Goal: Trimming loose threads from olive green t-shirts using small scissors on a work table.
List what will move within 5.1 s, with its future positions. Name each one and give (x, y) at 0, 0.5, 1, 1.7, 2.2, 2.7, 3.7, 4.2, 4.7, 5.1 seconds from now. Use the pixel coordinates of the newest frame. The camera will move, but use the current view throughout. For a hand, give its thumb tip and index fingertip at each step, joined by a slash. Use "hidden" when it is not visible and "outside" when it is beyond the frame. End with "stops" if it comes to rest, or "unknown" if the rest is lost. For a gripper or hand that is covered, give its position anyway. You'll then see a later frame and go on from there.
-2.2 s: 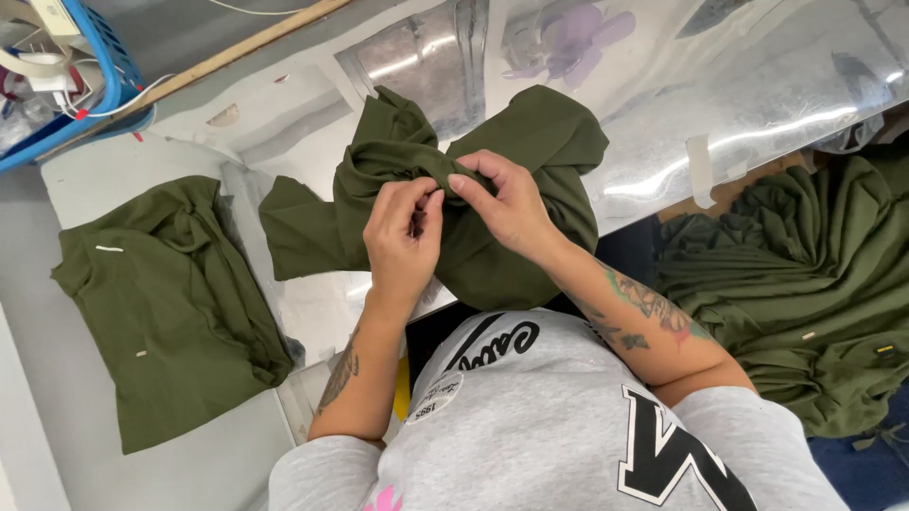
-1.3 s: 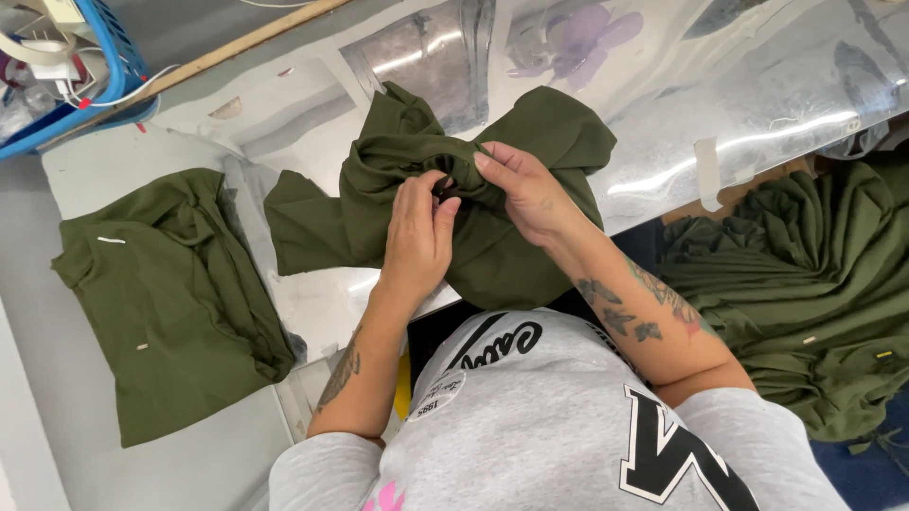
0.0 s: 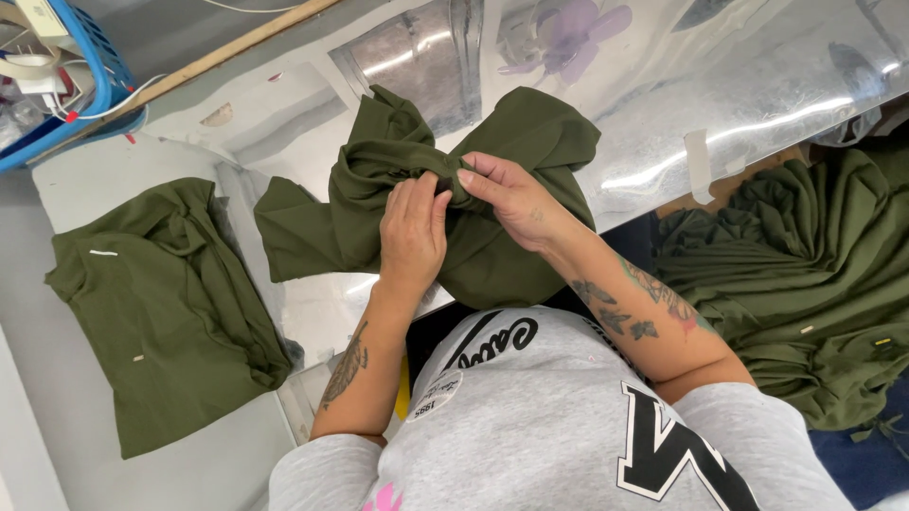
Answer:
pink thread snips: hidden (384, 223) (288, 73) hidden hidden outside outside outside outside outside
left hand: (446, 194)/(440, 178) (431, 193)/(425, 192) (297, 87)/(304, 36) outside outside outside unknown
right hand: (460, 173)/(449, 181) (442, 179)/(441, 194) (445, 159)/(450, 168) (445, 152)/(448, 161) (444, 151)/(446, 163) (446, 150)/(448, 162) stops

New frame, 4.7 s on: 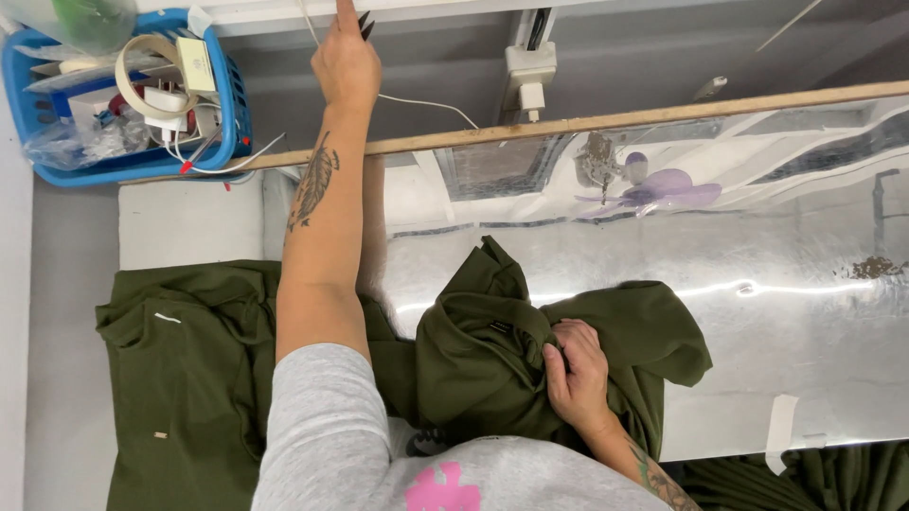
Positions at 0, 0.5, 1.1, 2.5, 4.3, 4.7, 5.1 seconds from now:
pink thread snips: (364, 28) (411, 28) hidden hidden (284, 370) stops
left hand: (355, 42)/outside (392, 39)/outside (421, 4)/outside (405, 172)/(418, 154) unknown
right hand: (550, 346)/(544, 347) (551, 344)/(545, 345) (553, 342)/(547, 344) outside outside (454, 447)/(442, 422) (468, 413)/(459, 402)

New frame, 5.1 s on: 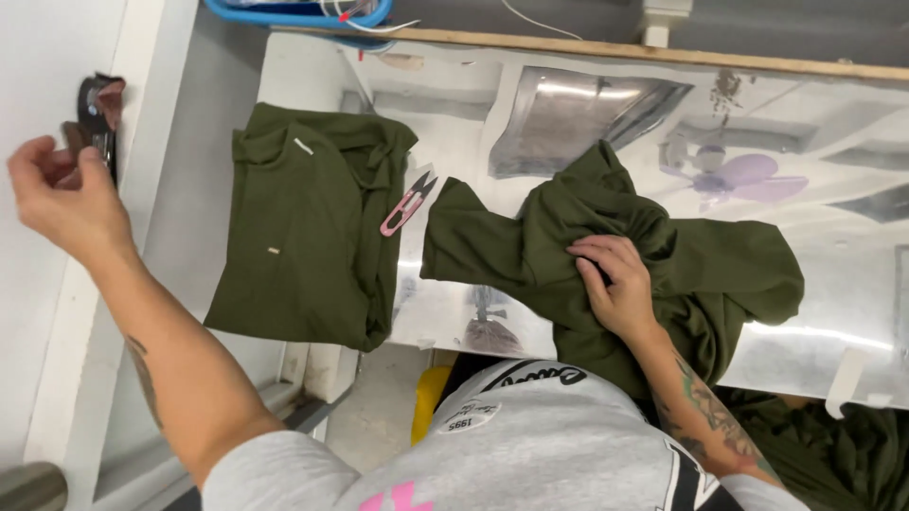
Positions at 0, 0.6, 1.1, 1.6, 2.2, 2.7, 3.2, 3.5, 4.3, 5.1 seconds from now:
pink thread snips: (408, 203) (408, 203) (408, 203) (408, 203) (408, 203) (408, 203) (408, 203) (408, 203) (396, 176) (579, 265)
brown snack piece: (74, 142) (627, 253) (674, 308) (700, 308) (884, 372) outside outside (887, 356) stops
left hand: (94, 156)/(62, 141) (605, 258)/(613, 241) (675, 313)/(684, 298) (707, 310)/(714, 301) outside (690, 429)/(705, 426) (430, 372)/(427, 364) (544, 363)/(545, 360) (381, 185)/(376, 181) (615, 279)/(616, 288)
right hand: (582, 259)/(573, 251) (624, 263)/(633, 239) (677, 322)/(679, 305) (701, 316)/(698, 305) (882, 371)/(875, 356) outside (895, 358)/outside (797, 412)/(830, 422) (635, 244)/(666, 196) (654, 265)/(679, 215)

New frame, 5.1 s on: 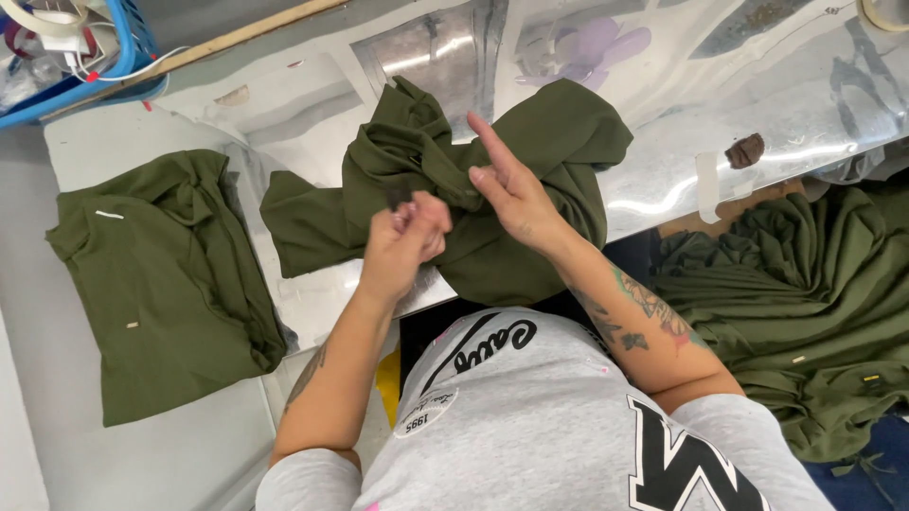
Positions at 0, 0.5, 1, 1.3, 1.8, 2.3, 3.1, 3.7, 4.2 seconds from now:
pink thread snips: (402, 206) (427, 176) (424, 177) (424, 168) (352, 136) (350, 144) (374, 169) (405, 196) (367, 188)
left hand: (442, 202)/(450, 211) (454, 194)/(454, 173) (446, 185)/(447, 194) (443, 171)/(446, 171) (374, 153)/(368, 140) (377, 145)/(380, 171) (407, 168)/(407, 165) (402, 185)/(407, 177) (391, 179)/(391, 167)
right hand: (481, 172)/(475, 115) (474, 198)/(468, 132) (476, 195)/(465, 131) (464, 200)/(458, 157) (557, 113)/(542, 109) (567, 99)/(551, 104) (421, 189)/(432, 168) (423, 181)/(428, 176) (423, 180)/(426, 171)

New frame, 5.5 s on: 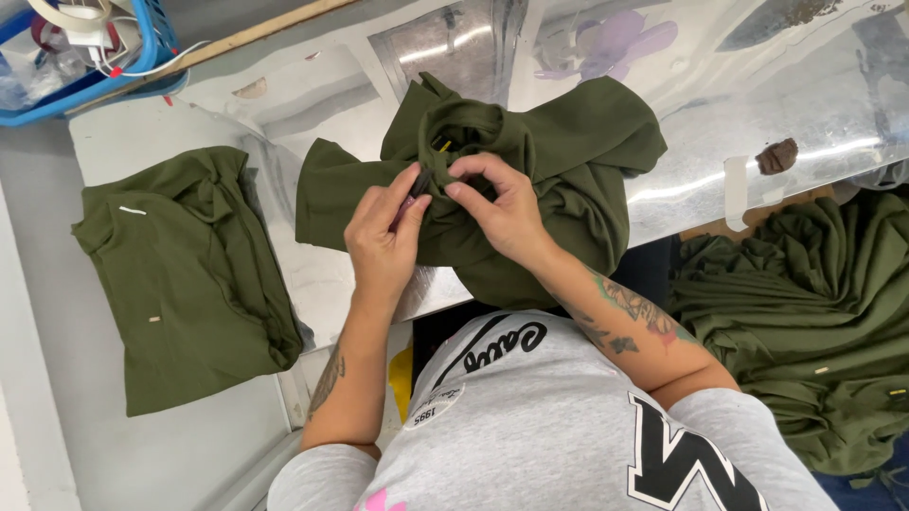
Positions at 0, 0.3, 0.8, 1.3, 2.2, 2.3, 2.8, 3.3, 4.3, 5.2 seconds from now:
olive green t-shirt: (490, 187) (491, 191) (491, 187) (454, 204) (462, 223) (462, 220) (467, 214) (471, 221) (477, 220) (485, 219)
pink thread snips: (411, 196) (418, 200) (400, 212) (261, 265) (428, 135) (445, 132) (417, 87) (459, 150) (473, 162) (491, 174)
left hand: (428, 196)/(417, 169) (409, 207)/(410, 181) (433, 208)/(401, 181) (304, 227)/(287, 219) (449, 142)/(463, 104) (465, 142)/(474, 115) (443, 97)/(445, 108) (488, 143)/(495, 114) (495, 160)/(501, 150) (488, 184)/(493, 155)
right hand: (446, 187)/(449, 173) (442, 187)/(439, 182) (439, 189)/(440, 178) (549, 123)/(558, 131) (506, 145)/(507, 155) (515, 142)/(517, 151) (513, 150)/(504, 151) (520, 142)/(502, 142) (504, 161)/(506, 150) (507, 169)/(510, 160)

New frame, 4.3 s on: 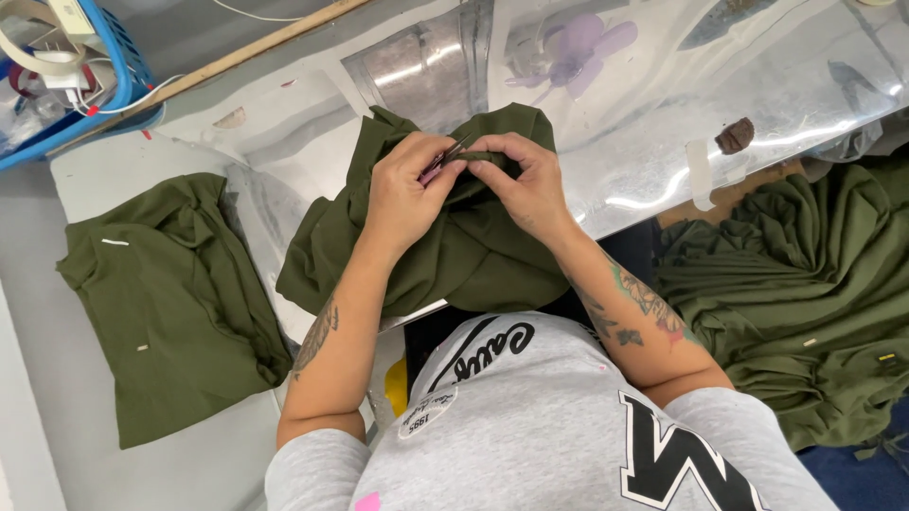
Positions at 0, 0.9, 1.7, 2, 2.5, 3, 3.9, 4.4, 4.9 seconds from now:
pink thread snips: (438, 165) (454, 174) (422, 179) (441, 147) (427, 166) (430, 177) (434, 171) (449, 170) (432, 183)
left hand: (459, 160)/(462, 150) (453, 184)/(454, 155) (448, 175)/(425, 145) (470, 141)/(466, 115) (454, 159)/(450, 152) (452, 159)/(454, 153) (438, 167)/(447, 162) (443, 167)/(451, 161) (449, 173)/(444, 137)
right hand: (468, 161)/(469, 151) (471, 168)/(473, 159) (458, 183)/(463, 169) (478, 159)/(478, 155) (477, 143)/(468, 144) (476, 143)/(466, 143) (466, 150)/(463, 157) (463, 155)/(462, 160) (481, 139)/(471, 148)

